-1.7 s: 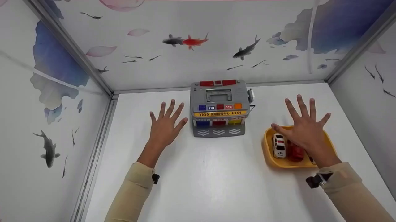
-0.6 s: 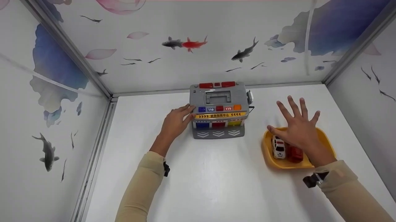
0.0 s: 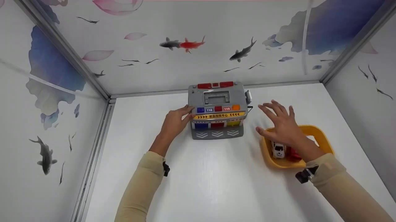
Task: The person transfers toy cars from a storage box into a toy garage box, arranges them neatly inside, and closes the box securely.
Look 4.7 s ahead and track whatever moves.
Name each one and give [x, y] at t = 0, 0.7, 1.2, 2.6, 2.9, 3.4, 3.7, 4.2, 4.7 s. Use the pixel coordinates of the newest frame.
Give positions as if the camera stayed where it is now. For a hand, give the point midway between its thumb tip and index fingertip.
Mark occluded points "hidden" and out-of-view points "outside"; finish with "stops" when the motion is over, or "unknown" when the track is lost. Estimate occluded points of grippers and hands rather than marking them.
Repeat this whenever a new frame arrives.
right hand: [259, 118] [243, 120] [242, 118] [244, 119] [254, 122] [286, 135] [299, 141] [308, 147] [308, 147]

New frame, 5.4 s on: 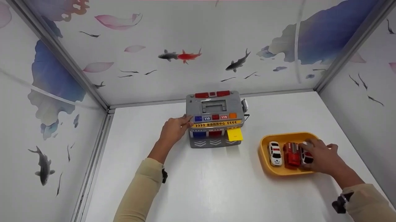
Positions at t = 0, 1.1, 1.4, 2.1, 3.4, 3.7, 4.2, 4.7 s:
white toy ambulance: [306, 155] [308, 147] [302, 144] [294, 140] [276, 144] [270, 145] [261, 147] [256, 149]
right hand: [301, 156] [299, 146] [292, 142] [280, 140] [261, 142] [257, 143] [250, 145] [248, 148]

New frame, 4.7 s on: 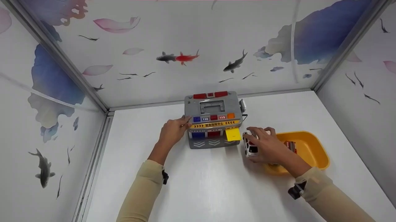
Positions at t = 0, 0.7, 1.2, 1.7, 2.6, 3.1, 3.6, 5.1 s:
white toy ambulance: [250, 146] [250, 153] [243, 157] [236, 156] [232, 154] [233, 153] [231, 152] [232, 144]
right hand: [247, 147] [247, 155] [241, 159] [234, 157] [231, 153] [232, 152] [232, 154] [234, 150]

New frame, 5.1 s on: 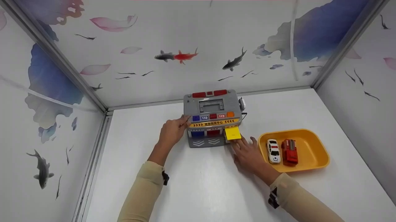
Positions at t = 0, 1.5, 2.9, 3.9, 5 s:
right hand: [234, 149] [233, 151] [243, 141] [235, 132] [231, 128]

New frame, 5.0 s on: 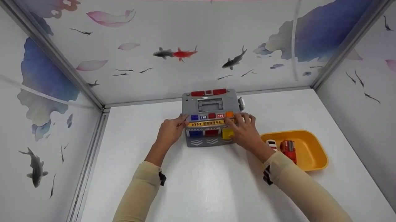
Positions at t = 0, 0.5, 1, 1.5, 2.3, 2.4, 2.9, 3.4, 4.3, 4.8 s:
right hand: [230, 128] [230, 127] [229, 125] [229, 125] [229, 123] [229, 123] [230, 122] [229, 124] [215, 126] [211, 125]

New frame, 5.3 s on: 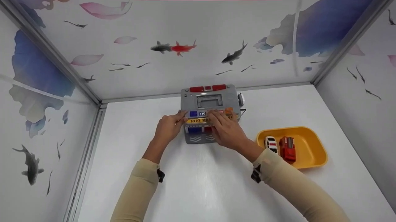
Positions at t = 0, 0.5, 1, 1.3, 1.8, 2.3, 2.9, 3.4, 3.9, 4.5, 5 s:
right hand: [212, 122] [218, 126] [220, 127] [220, 128] [220, 129] [219, 124] [246, 123] [271, 131] [284, 146] [283, 154] [284, 152]

